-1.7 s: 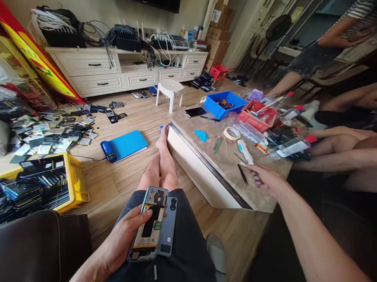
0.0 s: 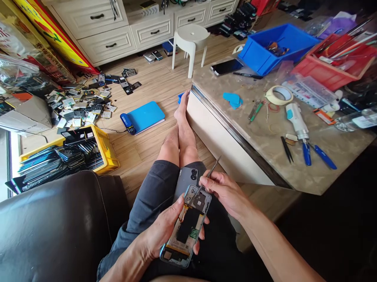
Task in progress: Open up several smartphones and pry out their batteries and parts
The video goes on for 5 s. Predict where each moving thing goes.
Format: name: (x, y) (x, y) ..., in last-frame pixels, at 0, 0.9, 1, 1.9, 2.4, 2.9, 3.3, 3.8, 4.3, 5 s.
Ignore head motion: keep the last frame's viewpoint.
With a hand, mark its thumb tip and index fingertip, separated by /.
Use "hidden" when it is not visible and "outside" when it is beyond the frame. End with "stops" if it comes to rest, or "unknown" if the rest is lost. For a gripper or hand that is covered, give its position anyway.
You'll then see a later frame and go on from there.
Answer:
phone battery: (186, 230) (183, 224) (186, 226) (188, 235) (186, 234) (186, 234) (185, 235) (186, 233) (185, 234) (186, 238)
metal pry tool: (205, 181) (226, 207) (218, 199) (195, 187) (199, 188) (193, 187) (192, 188) (193, 189) (198, 196) (214, 200)
left hand: (179, 167)/(193, 172) (178, 190)/(207, 219) (182, 192)/(208, 221) (184, 201)/(209, 234) (182, 198)/(208, 233) (182, 198)/(207, 232) (182, 199)/(207, 231) (182, 197)/(206, 227) (186, 198)/(207, 227) (190, 202)/(209, 211)
right hand: (199, 176)/(202, 184) (218, 204)/(213, 204) (217, 194)/(213, 198) (191, 176)/(195, 185) (208, 160)/(201, 177) (196, 162)/(194, 180) (194, 164)/(192, 181) (200, 165)/(194, 180) (211, 170)/(203, 186) (228, 183)/(216, 198)

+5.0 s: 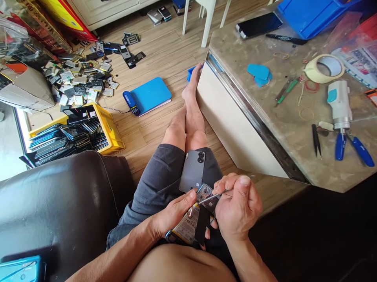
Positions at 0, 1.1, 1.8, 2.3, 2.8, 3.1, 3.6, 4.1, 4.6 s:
light blue smartphone body: (191, 217) (191, 217) (186, 197) (162, 197) (154, 198) (154, 201) (158, 201) (159, 203) (163, 204)
phone battery: (190, 224) (189, 224) (183, 211) (161, 207) (154, 207) (153, 211) (157, 212) (158, 213) (163, 214)
metal pry tool: (224, 192) (204, 186) hidden hidden hidden hidden hidden hidden (163, 192)
left hand: (196, 191)/(216, 200) (192, 188)/(213, 222) (186, 160)/(213, 178) (154, 163)/(164, 158) (154, 162)/(164, 163) (151, 163)/(162, 164) (160, 166)/(169, 171) (163, 170)/(161, 178) (166, 169)/(167, 178)
right hand: (244, 177)/(227, 189) (211, 169)/(205, 183) (196, 146)/(189, 161) (155, 148)/(155, 167) (153, 150)/(151, 167) (148, 156)/(148, 173) (160, 159)/(155, 176) (165, 160)/(161, 179) (174, 163)/(168, 182)

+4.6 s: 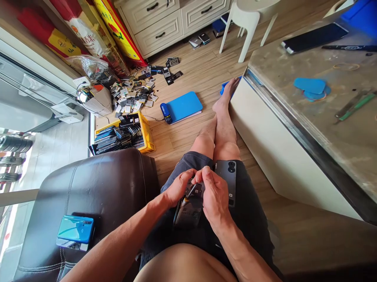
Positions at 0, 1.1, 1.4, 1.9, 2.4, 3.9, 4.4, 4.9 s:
light blue smartphone body: (189, 204) (188, 202) (186, 202) (185, 206) (187, 205) (191, 199) (197, 207) (203, 206)
phone battery: (188, 212) (186, 211) (184, 212) (183, 214) (186, 214) (191, 225) (202, 230) (210, 222)
metal pry tool: (192, 190) (190, 179) (190, 176) (197, 187) (204, 191) (226, 222) (245, 229) (261, 235)
left hand: (195, 172)/(195, 181) (193, 169)/(198, 183) (192, 171)/(197, 180) (196, 172)/(203, 182) (199, 174)/(203, 182) (200, 212)/(207, 189) (198, 231)/(210, 187) (210, 250)/(209, 184)
right hand: (205, 167)/(197, 183) (195, 162)/(188, 176) (197, 167)/(186, 184) (207, 175)/(195, 191) (211, 179)/(197, 196) (232, 227)/(218, 229) unknown

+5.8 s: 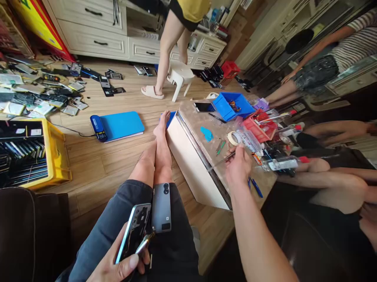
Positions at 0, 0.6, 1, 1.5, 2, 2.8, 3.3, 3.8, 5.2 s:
light blue smartphone body: (133, 237) (128, 230) (134, 236) (136, 248) (136, 228) (95, 217) hidden hidden (139, 205)
phone back cover: (162, 207) (162, 207) (162, 207) (162, 207) (162, 207) (162, 207) (162, 207) (162, 207) (142, 202)
phone battery: (143, 244) (131, 234) (135, 249) (139, 260) (136, 245) (158, 166) (61, 118) hidden hidden
metal pry tool: (227, 158) (233, 159) (238, 160) stops
left hand: (137, 253)/(149, 225) (125, 219)/(148, 226) (137, 227)/(150, 228) (142, 246)/(152, 231) (141, 217)/(145, 215) (104, 210)/(114, 198) unknown

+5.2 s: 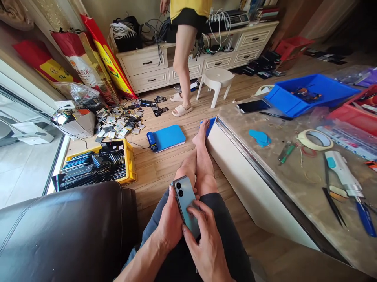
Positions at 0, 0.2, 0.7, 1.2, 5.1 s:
light blue smartphone body: (185, 210) (185, 210) (187, 210) (188, 212) (207, 215)
phone back cover: (188, 208) (189, 207) (190, 207) (191, 209) (203, 213)
left hand: (171, 185)/(195, 191) (172, 185)/(195, 190) (174, 186)/(192, 189) (178, 189)/(188, 187) unknown
right hand: (189, 223)/(188, 209) (191, 223)/(190, 208) (192, 221)/(193, 203) (191, 222)/(192, 201) (219, 198)/(218, 220)

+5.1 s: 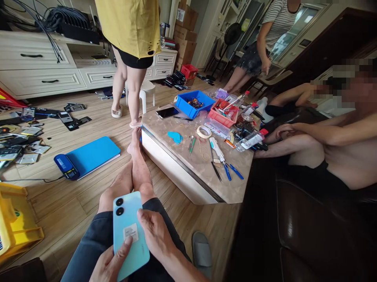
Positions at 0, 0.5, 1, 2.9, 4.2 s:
light blue smartphone body: (130, 235) (122, 223) (123, 226) (103, 278) outside
phone back cover: (130, 234) (122, 222) (123, 225) (105, 276) outside
right hand: (139, 209)/(145, 231) (134, 226)/(139, 258) (131, 229)/(141, 259) (97, 274)/outside (126, 231)/(138, 249)

